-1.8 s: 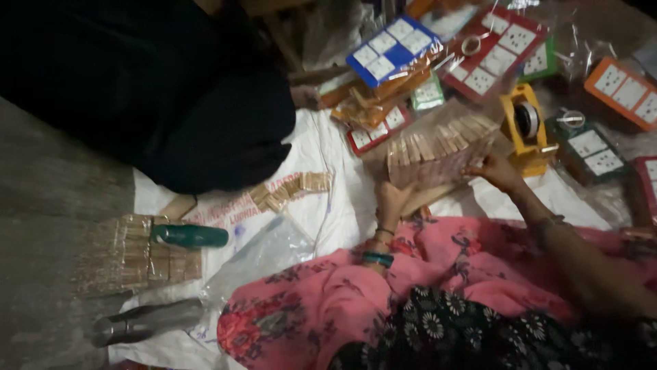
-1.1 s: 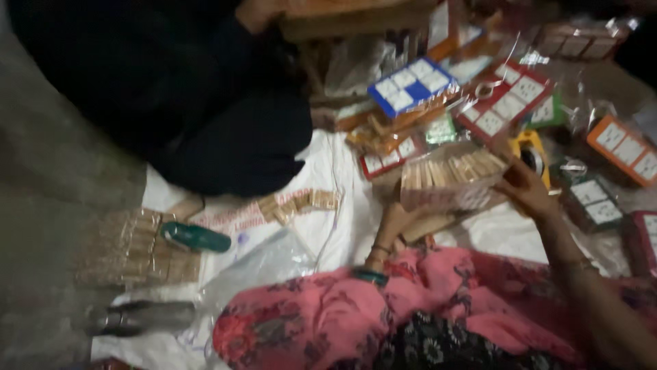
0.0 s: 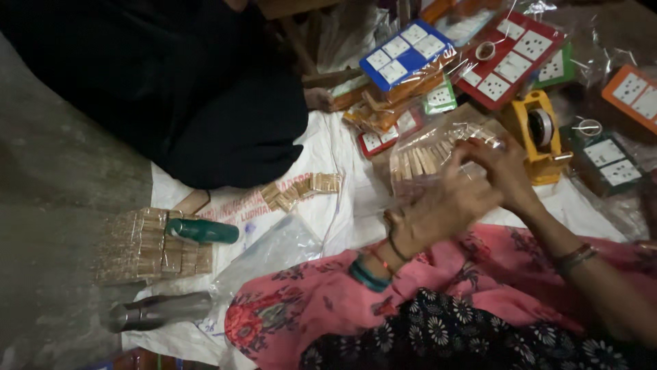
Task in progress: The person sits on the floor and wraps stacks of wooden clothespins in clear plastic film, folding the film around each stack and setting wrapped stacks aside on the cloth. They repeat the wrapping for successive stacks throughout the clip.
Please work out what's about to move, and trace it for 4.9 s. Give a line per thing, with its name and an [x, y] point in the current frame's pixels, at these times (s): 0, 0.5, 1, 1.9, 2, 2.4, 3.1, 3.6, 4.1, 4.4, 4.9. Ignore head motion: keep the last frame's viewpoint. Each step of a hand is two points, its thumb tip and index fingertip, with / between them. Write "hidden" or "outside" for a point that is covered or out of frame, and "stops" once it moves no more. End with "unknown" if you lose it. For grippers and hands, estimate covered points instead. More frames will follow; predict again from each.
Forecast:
stack of wooden clothespins in clear plastic: [443, 159] [457, 152] [453, 157] [449, 157] [450, 158] [452, 157] [443, 161] stops
left hand: [484, 200]/[487, 199] [427, 148]/[447, 133] [449, 145]/[468, 134] [438, 155]/[442, 152] [439, 155]/[441, 153] [448, 156]/[450, 146] [445, 161]/[406, 93] [448, 144]/[410, 79] [445, 141]/[408, 94] [421, 196]/[420, 164] [421, 185]/[430, 154]
right hand: [466, 178]/[458, 150] [442, 198]/[434, 167] [433, 205]/[425, 175] [431, 211]/[422, 186] [431, 211]/[421, 185] [432, 212]/[421, 185] [456, 193]/[449, 184] [452, 158]/[433, 144] [473, 157]/[444, 146] [462, 155]/[437, 149] [472, 151]/[445, 147]

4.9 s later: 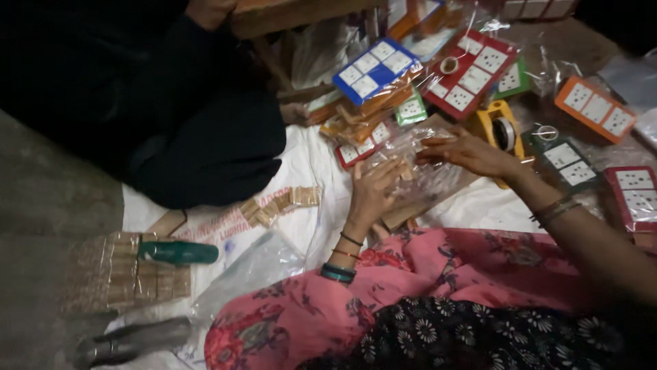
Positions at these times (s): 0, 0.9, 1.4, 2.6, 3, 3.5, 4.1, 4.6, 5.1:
left hand: [398, 194]/[404, 164] [398, 176]/[396, 171] [396, 164]/[378, 145] [427, 179]/[430, 155] [432, 180]/[432, 176] [429, 168]/[421, 138] [409, 149]/[413, 147] [421, 157]/[414, 137] [407, 156]/[414, 144]
right hand: [443, 159]/[418, 156] [443, 156]/[438, 149] [429, 148]/[425, 126] [455, 159]/[437, 156] [439, 176]/[417, 151] [435, 164]/[424, 150] [431, 152]/[423, 135] [434, 153]/[422, 136] [436, 148]/[428, 142]

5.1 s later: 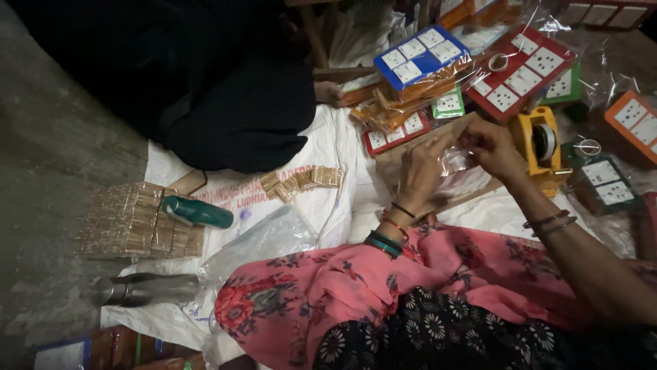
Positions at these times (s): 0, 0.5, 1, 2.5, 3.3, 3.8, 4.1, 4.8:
left hand: [440, 152]/[450, 140] [440, 157]/[443, 158] [452, 154]/[451, 145] [446, 178]/[449, 165] [457, 181]/[456, 165] [453, 170]/[456, 159] [459, 169]/[460, 157] [461, 164]/[459, 158]
right hand: [471, 148]/[464, 140] [473, 151]/[468, 149] [463, 149]/[460, 136] [468, 170]/[467, 168] [471, 189]/[462, 172] [491, 174]/[491, 156] [570, 140]/[580, 134] [568, 143]/[568, 144]

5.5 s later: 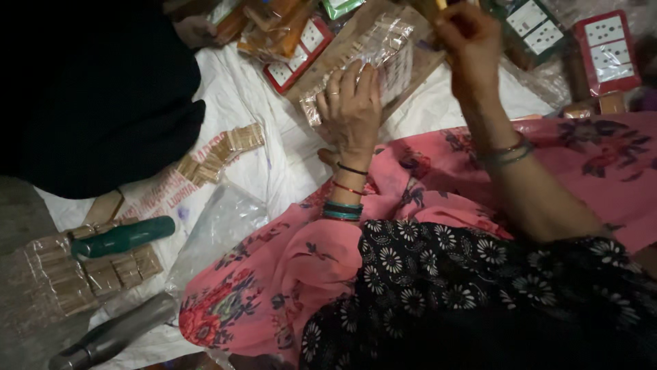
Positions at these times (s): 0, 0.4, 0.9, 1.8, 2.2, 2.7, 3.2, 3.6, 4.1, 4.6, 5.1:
stack of wooden clothespins in clear plastic: [363, 72] [361, 78] [365, 76] [357, 72] [367, 54] [365, 45] [364, 49] [365, 48] [366, 47] stops
left hand: [374, 73]/[369, 65] [376, 70]/[368, 73] [372, 72]/[375, 48] [347, 112]/[297, 73] [364, 83]/[330, 68] [356, 72]/[328, 50] [349, 87]/[324, 54] [350, 87]/[310, 70] [356, 89]/[341, 86] [365, 97]/[354, 88] [364, 94]/[356, 85]
right hand: [435, 19]/[435, 18] [385, 43]/[395, 32] [395, 64]/[411, 52] [382, 101]/[392, 74] [386, 85]/[395, 54] [400, 44]/[408, 20] [356, 83]/[332, 60] [354, 70]/[345, 62] [350, 68]/[344, 57] [353, 69]/[349, 60] [362, 70]/[356, 61]

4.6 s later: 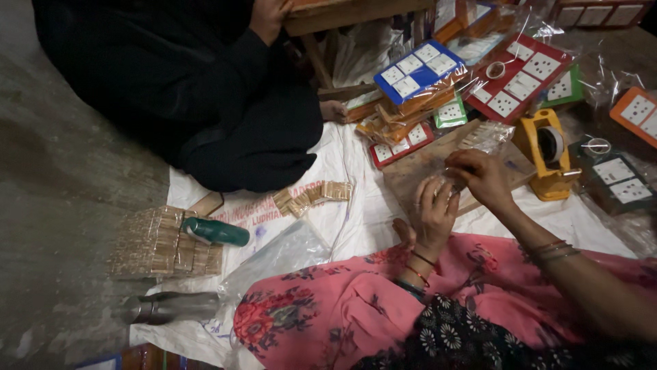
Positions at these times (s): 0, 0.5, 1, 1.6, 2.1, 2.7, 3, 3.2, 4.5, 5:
stack of wooden clothespins in clear plastic: [470, 160] [471, 158] [476, 162] [477, 161] [467, 176] [474, 159] [474, 156] [476, 157] [473, 157] [477, 153]
left hand: [455, 195]/[448, 185] [456, 192]/[451, 183] [445, 187]/[438, 166] [460, 204]/[453, 177] [454, 200]/[450, 190] [455, 192]/[452, 185] [460, 191]/[456, 183] [459, 190]/[455, 182] [456, 194]/[452, 179] [460, 188]/[462, 170]
right hand: [451, 171]/[450, 163] [458, 175]/[454, 167] [461, 185]/[462, 179] [468, 195]/[458, 184] [501, 179]/[504, 179] [560, 148]/[559, 145] [562, 141]/[565, 134] [578, 158]/[580, 164] [460, 180]/[466, 172] [469, 178]/[478, 172]

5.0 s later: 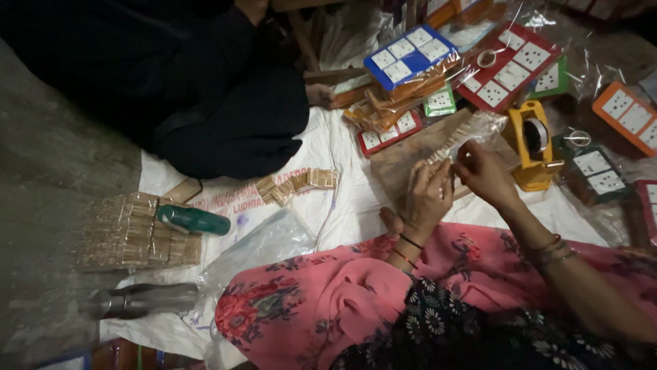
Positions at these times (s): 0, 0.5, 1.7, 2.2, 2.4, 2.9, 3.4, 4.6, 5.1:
stack of wooden clothespins in clear plastic: [464, 142] [457, 159] [451, 170] [438, 185] [439, 181] [426, 178] [439, 161] [466, 160] [471, 168]
left hand: [447, 176]/[449, 157] [448, 186]/[446, 165] [440, 197]/[421, 162] [433, 192]/[411, 167] [436, 189]/[420, 165] [446, 188]/[429, 165] [446, 176]/[425, 156] [479, 175]/[479, 142] [459, 184]/[448, 145]
right hand: [454, 167]/[463, 161] [453, 185]/[469, 183] [534, 169]/[542, 170] unknown

